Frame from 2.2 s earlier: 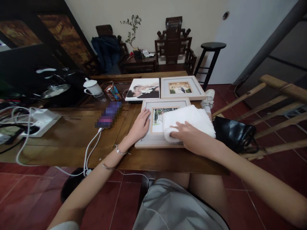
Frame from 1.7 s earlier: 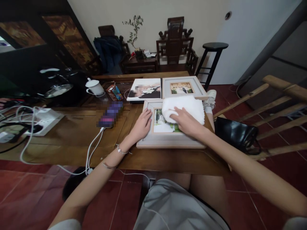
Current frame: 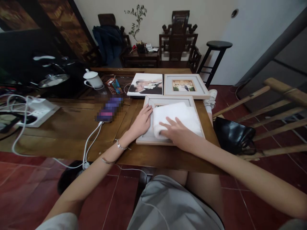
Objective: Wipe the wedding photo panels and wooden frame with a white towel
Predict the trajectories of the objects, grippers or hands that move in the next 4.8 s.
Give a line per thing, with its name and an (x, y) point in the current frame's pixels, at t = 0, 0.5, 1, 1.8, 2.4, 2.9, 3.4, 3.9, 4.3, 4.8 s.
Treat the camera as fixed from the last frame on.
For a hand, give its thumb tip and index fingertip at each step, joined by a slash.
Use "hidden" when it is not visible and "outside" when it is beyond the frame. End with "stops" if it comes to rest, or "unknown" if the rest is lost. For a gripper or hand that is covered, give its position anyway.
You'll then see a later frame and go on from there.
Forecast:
white folded towel: (177, 121) (167, 117) (168, 92) (197, 93) (215, 127) (202, 103) (218, 134) (189, 135) (205, 138) (162, 132)
left hand: (150, 116)/(156, 109) (147, 108)/(151, 101) (152, 116)/(157, 109) (145, 120)/(157, 112) (148, 117)/(155, 110) stops
right hand: (172, 133)/(162, 133) (155, 129)/(152, 130) (158, 100)/(153, 99) (186, 102)/(183, 106) (210, 139)/(199, 142) (199, 114)/(191, 116) (210, 148)/(195, 146) (182, 149)/(171, 146) (193, 150)/(182, 147) (144, 145)/(143, 144)

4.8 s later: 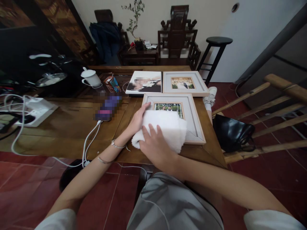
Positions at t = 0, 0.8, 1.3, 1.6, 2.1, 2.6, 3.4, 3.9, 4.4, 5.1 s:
white folded towel: (161, 130) (189, 76) (191, 109) (195, 136) (186, 103) (189, 118) (182, 94) (186, 131) (178, 102) (176, 131)
right hand: (143, 143)/(142, 142) (184, 85)/(175, 88) (187, 121)/(178, 121) (196, 151)/(179, 149) (186, 112)/(172, 109) (184, 126)/(174, 126) (181, 105)/(168, 104) (180, 144)/(168, 147) (177, 113)/(162, 109) (172, 144)/(160, 145)

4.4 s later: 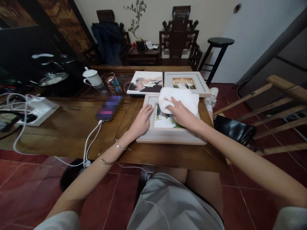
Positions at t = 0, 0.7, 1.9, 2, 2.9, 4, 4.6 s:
white folded towel: (179, 102) (178, 131) (183, 91) (193, 92) (207, 110) (194, 109) (190, 115)
right hand: (178, 114)/(163, 110) (174, 145)/(161, 146) (174, 102)/(171, 104) (184, 102)/(179, 104) (205, 121)/(193, 122) (196, 118)/(182, 118) (184, 126)/(180, 128)

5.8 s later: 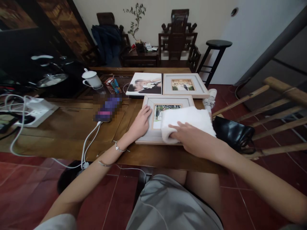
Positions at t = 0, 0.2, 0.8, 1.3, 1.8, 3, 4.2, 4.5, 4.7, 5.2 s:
white folded towel: (187, 125) (184, 136) (179, 100) (177, 134) (176, 98) (167, 98) (172, 128) (186, 130) (211, 131) (203, 108)
left hand: (146, 119)/(153, 110) (146, 118)/(154, 110) (148, 118)/(154, 111) (148, 118)/(154, 110) (148, 118)/(154, 110) (150, 110)/(150, 103) (148, 116)/(154, 110) stops
right hand: (183, 139)/(172, 139) (182, 152)/(167, 151) (177, 112)/(165, 110) (176, 150)/(161, 148) (172, 108)/(162, 105) (157, 108)/(153, 108) (155, 142)/(155, 142) (167, 143)/(166, 143) (194, 145)/(191, 146) (198, 118)/(191, 119)

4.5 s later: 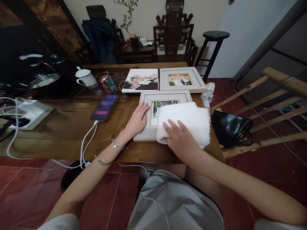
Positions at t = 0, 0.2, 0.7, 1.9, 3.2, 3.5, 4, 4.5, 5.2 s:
white folded towel: (184, 125) (209, 125) (201, 102) (200, 94) (189, 105) (193, 131) (183, 99) (186, 114) (177, 93)
right hand: (166, 139)/(165, 139) (192, 140)/(190, 140) (196, 112)/(189, 114) (194, 102)/(189, 105) (184, 117)/(178, 117) (193, 146)/(179, 147) (182, 109)/(170, 106) (184, 127)/(172, 126) (182, 105)/(165, 104)

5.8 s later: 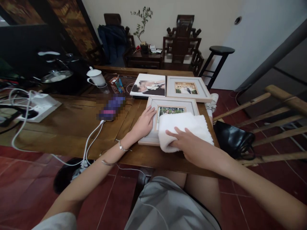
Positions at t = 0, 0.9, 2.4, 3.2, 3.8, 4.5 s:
white folded towel: (185, 132) (179, 120) (168, 125) (171, 134) (170, 135) (216, 129)
left hand: (152, 117)/(157, 111) (153, 117)/(157, 112) (152, 111)/(156, 105) (155, 112)/(156, 108) (154, 113)/(156, 107) (156, 117)/(158, 110)
right hand: (186, 148)/(169, 146) (178, 133)/(165, 133) (155, 139)/(154, 138) (155, 146)/(154, 147) (153, 148)/(152, 148) (206, 140)/(197, 140)

